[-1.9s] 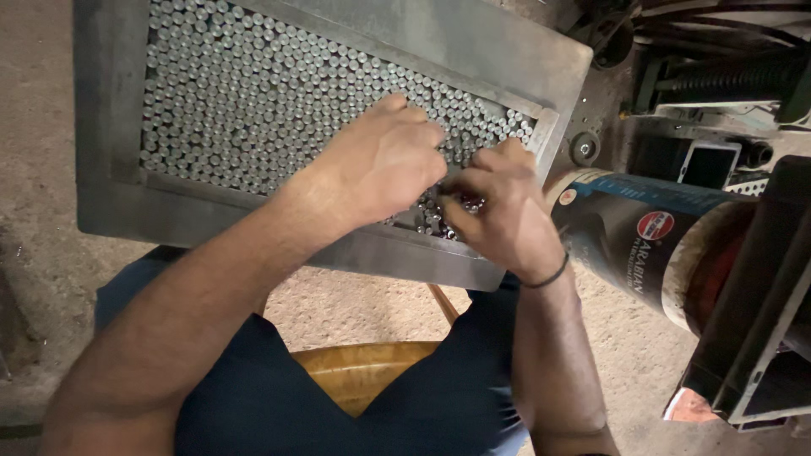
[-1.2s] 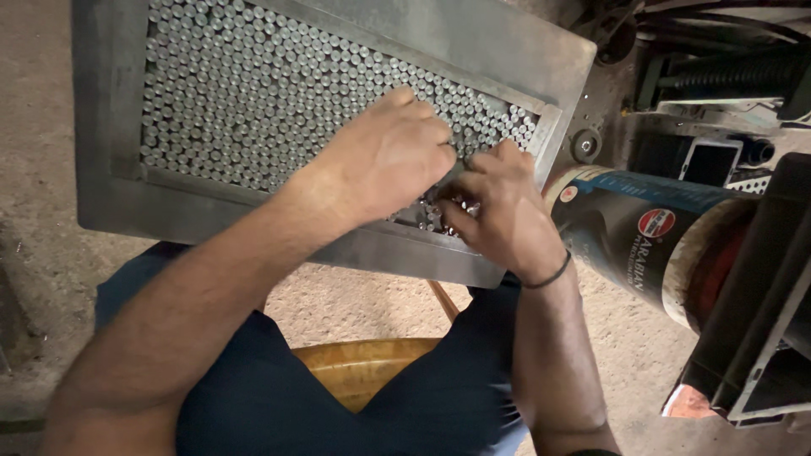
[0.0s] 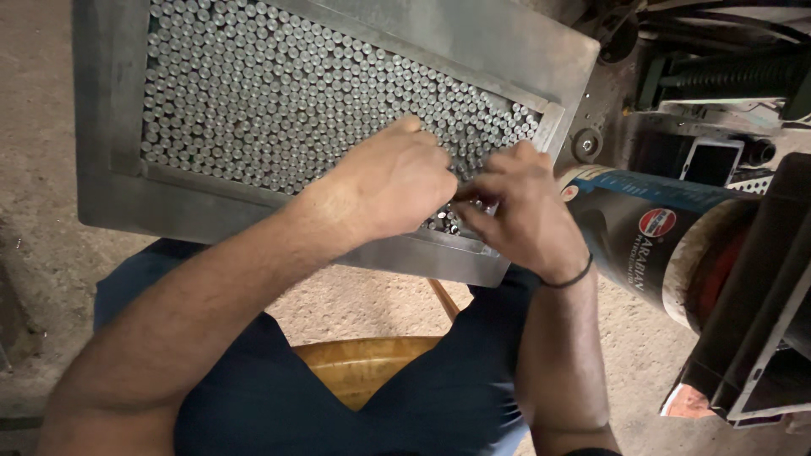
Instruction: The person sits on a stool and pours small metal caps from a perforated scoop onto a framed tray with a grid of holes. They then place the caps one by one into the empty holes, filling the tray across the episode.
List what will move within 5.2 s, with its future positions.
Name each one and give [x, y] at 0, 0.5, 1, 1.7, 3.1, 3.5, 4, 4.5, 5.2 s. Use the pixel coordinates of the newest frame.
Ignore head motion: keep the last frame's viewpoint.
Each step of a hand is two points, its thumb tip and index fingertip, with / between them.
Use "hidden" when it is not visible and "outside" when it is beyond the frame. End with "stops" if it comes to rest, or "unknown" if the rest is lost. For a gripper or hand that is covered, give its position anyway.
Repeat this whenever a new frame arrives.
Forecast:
left hand: [425, 193]/[418, 196] [435, 199]/[428, 202] [437, 202]/[432, 204] [472, 190]/[466, 188] [461, 168]/[459, 166] [455, 140]/[451, 142] [467, 199]/[467, 194] [452, 144]/[448, 143] [448, 141]/[435, 136]
right hand: [458, 215]/[461, 200] [482, 202]/[490, 194] [503, 182]/[506, 176] [503, 195]/[509, 181] [486, 191]/[489, 182] [484, 198]/[485, 186] [499, 187]/[500, 172] [490, 181]/[492, 171] [500, 179]/[503, 169]

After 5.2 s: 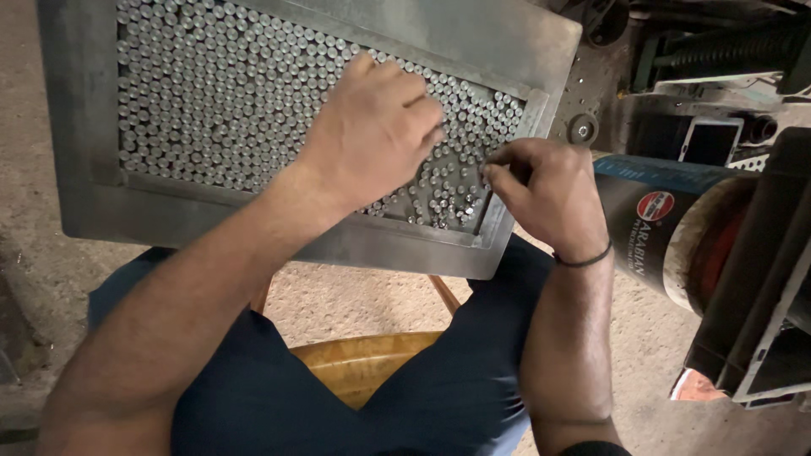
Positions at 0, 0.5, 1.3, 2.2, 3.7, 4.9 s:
left hand: [437, 134]/[423, 130] [406, 212]/[405, 218] [408, 218]/[405, 224] [447, 215]/[438, 218] [436, 194]/[430, 193] [446, 182]/[440, 182]
right hand: [492, 169]/[495, 160] [491, 188]/[495, 175] [488, 208]/[485, 195] [481, 210]/[489, 197] [476, 212]/[481, 199] [484, 212]/[488, 199]

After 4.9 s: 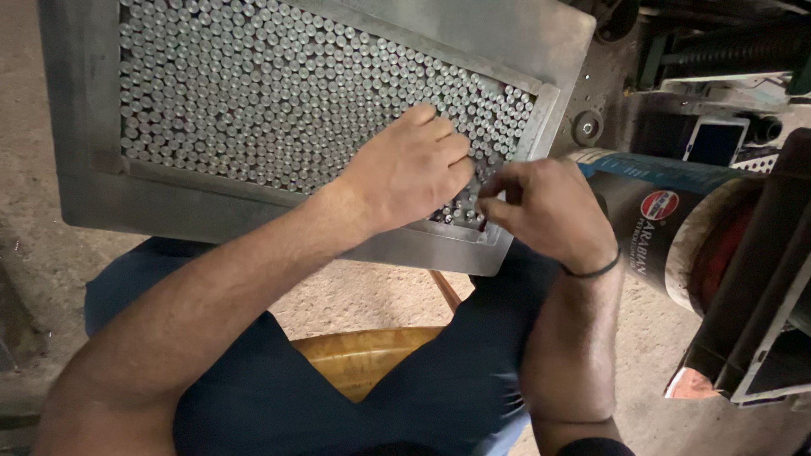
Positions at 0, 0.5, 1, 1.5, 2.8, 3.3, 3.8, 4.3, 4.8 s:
gray metal framed tray: [312, 100] [312, 100] [312, 100] [312, 100] [312, 100] [335, 68] [338, 54] stops
left hand: [451, 177]/[445, 177] [458, 202]/[456, 198] [440, 160]/[435, 161] [437, 170]/[433, 169] [412, 123]/[392, 115] outside outside outside outside
right hand: [488, 208]/[492, 195] [483, 225]/[489, 214] [460, 210]/[475, 203] [457, 211]/[468, 204] [553, 108]/[573, 94] [434, 176]/[513, 145] [403, 140]/[484, 95] [433, 118]/[520, 87] [432, 137]/[512, 101]

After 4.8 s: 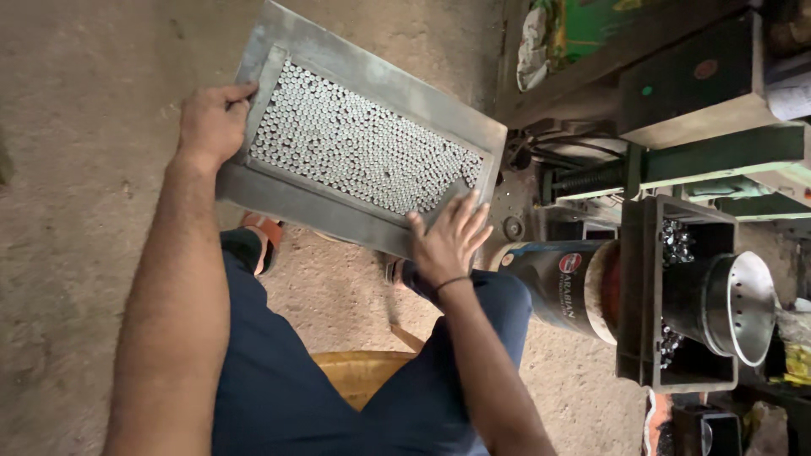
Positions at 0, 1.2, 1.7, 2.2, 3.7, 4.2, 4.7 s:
gray metal framed tray: [362, 142] [360, 144] [341, 148] [326, 151] [362, 148] stops
handful of small metal caps: hidden hidden hidden hidden [516, 220] [455, 207] [453, 211]
left hand: [251, 90]/[260, 74] [230, 88]/[229, 68] unknown
right hand: [410, 212]/[463, 194] [529, 215]/[580, 202] [722, 281]/[721, 286] [690, 271]/[680, 278] [517, 207]/[505, 211] [496, 205]/[471, 203] [522, 187]/[505, 186]

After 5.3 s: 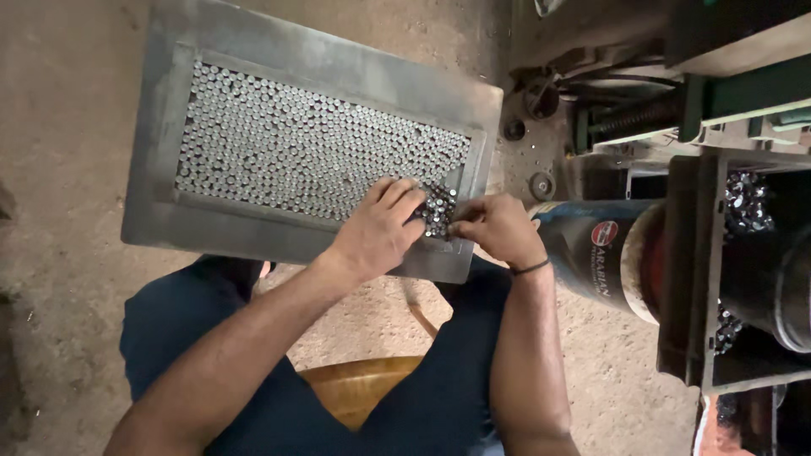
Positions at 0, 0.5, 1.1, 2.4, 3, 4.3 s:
left hand: [414, 235]/[413, 229] [410, 233]/[409, 227] [406, 229]/[404, 223] [420, 221]/[424, 205] [418, 218]/[419, 210] [417, 218]/[419, 211]
right hand: [455, 231]/[460, 218] [457, 204]/[466, 198] [455, 192]/[459, 183] [461, 183]/[466, 176] [460, 184]/[469, 178] [455, 193]/[455, 184]

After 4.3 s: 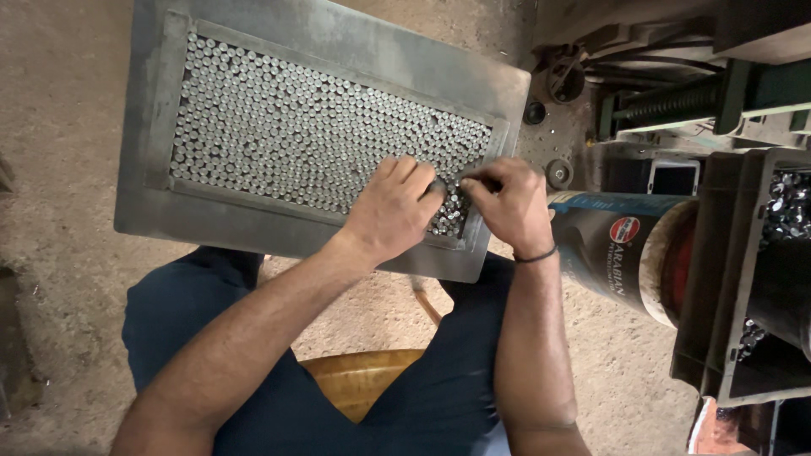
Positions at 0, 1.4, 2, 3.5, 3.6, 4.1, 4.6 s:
left hand: [428, 208]/[430, 200] [446, 213]/[451, 190] [443, 205]/[448, 185] [429, 202]/[422, 194] [431, 211]/[423, 205] [438, 213]/[433, 209] [437, 214]/[434, 210]
right hand: [469, 181]/[470, 172] [469, 190]/[475, 182] [472, 188]/[479, 181] [461, 201]/[465, 192] [464, 196]/[469, 188] [469, 194]/[480, 185] [473, 209]/[479, 200]

